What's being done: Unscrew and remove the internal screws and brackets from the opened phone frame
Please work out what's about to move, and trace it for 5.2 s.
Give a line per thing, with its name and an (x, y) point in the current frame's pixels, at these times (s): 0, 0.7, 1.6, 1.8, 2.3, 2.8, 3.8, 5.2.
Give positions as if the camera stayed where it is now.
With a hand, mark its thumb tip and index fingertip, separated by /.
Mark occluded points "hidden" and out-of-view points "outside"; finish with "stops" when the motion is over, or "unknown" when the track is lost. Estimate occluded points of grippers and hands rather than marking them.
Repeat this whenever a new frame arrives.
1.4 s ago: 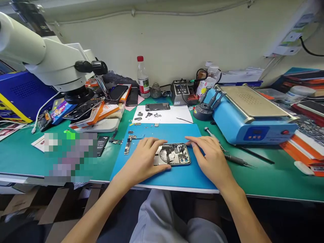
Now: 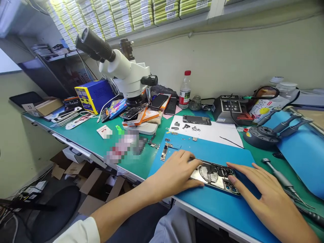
opened phone frame: (215, 177) (213, 181) (221, 181) (218, 179) (228, 164) (224, 163) (226, 164) (219, 159)
black flex cable assembly: (153, 144) (153, 148) (256, 168) (246, 167) (235, 171) (213, 179) stops
left hand: (207, 188)/(203, 167) (152, 146)/(151, 146) (219, 181)/(223, 160) (213, 192)/(210, 162) (227, 169)/(222, 156) (220, 175)/(218, 155) (219, 174)/(216, 154) (214, 173)/(211, 153)
right hand: (231, 180)/(227, 165) (222, 187)/(224, 180) (253, 178)/(246, 170) (247, 176)/(244, 170) (244, 179)/(240, 174) (223, 179)/(220, 178) (226, 179)/(219, 180) (228, 180)/(226, 180)

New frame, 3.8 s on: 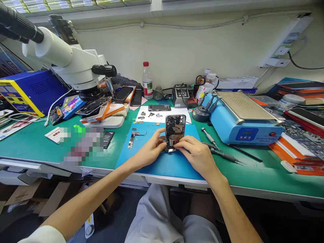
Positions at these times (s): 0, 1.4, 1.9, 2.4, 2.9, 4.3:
right hand: (177, 145)/(174, 148) (179, 145)/(178, 147) (177, 145)/(176, 144) (169, 140)/(167, 138) (170, 139)/(171, 138) (176, 147)/(177, 145)

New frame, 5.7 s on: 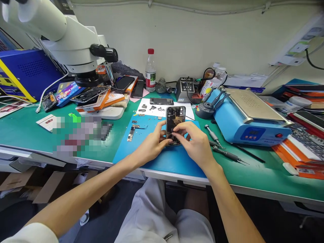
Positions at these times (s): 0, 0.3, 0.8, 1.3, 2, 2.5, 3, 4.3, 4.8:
opened phone frame: (175, 124) (175, 125) (176, 125) (177, 126) (176, 127) (177, 127) (176, 128) (157, 136) (163, 136)
left hand: (172, 140)/(171, 123) (172, 140)/(171, 125) (171, 139)/(170, 123) (177, 138)/(170, 123) (177, 141)/(171, 123) (179, 143)/(171, 124) (177, 146)/(170, 124) (164, 147)/(158, 136) (168, 142)/(160, 137)
right hand: (175, 132)/(174, 131) (173, 135)/(173, 133) (181, 139)/(180, 139) (181, 140)/(181, 141) stops

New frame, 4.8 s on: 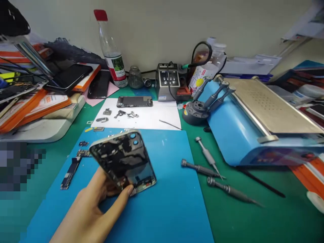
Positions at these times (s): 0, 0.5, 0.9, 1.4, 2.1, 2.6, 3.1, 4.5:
opened phone frame: (126, 164) (139, 157) (140, 156) (145, 159) (136, 156) (136, 154) (133, 152) (132, 150)
silver precision screwdriver: (209, 157) (209, 157) (209, 157) (196, 140) (175, 170) (182, 159) (184, 177) (171, 194)
left hand: (129, 178)/(124, 162) (127, 183)/(130, 168) (123, 180)/(126, 178) (122, 181)/(131, 174) (124, 177)/(124, 145) (122, 177)/(125, 148) (124, 175)/(123, 147) (125, 177)/(119, 154)

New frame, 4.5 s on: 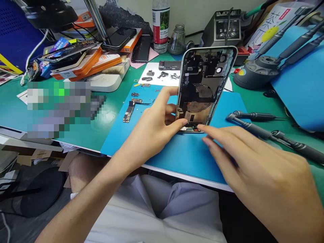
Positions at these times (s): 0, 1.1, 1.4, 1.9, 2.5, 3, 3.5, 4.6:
opened phone frame: (202, 90) (196, 92) (193, 96) (195, 96) (198, 94) (200, 96) (189, 97) (189, 102)
black flex cable assembly: (189, 128) (192, 128) (191, 130) (190, 131) (189, 133) stops
left hand: (186, 121)/(185, 96) (190, 118)/(186, 93) (190, 118)/(188, 93) (192, 117)/(190, 90) (191, 125)/(189, 94) (190, 124)/(189, 92) (188, 122)/(181, 91) (188, 124)/(183, 92)
right hand: (208, 142)/(201, 130) (191, 126)/(194, 117) (195, 125)/(193, 119) (193, 126)/(193, 116) (190, 127)/(194, 120) (189, 128)/(192, 119) (199, 126)/(201, 112) (204, 141)/(197, 136)

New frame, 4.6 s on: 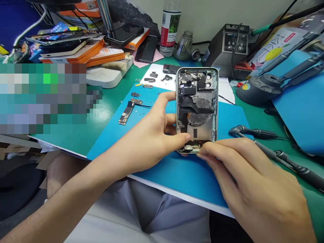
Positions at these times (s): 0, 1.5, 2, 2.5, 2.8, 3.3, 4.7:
opened phone frame: (197, 111) (215, 102) (210, 86) (200, 104) (195, 114) (202, 102) (200, 103)
dark grey precision screwdriver: (306, 175) hidden (154, 79) (154, 91) (165, 59) (245, 112) (233, 120)
left hand: (193, 135)/(191, 99) (185, 126)/(187, 78) (172, 124)/(186, 113) unknown

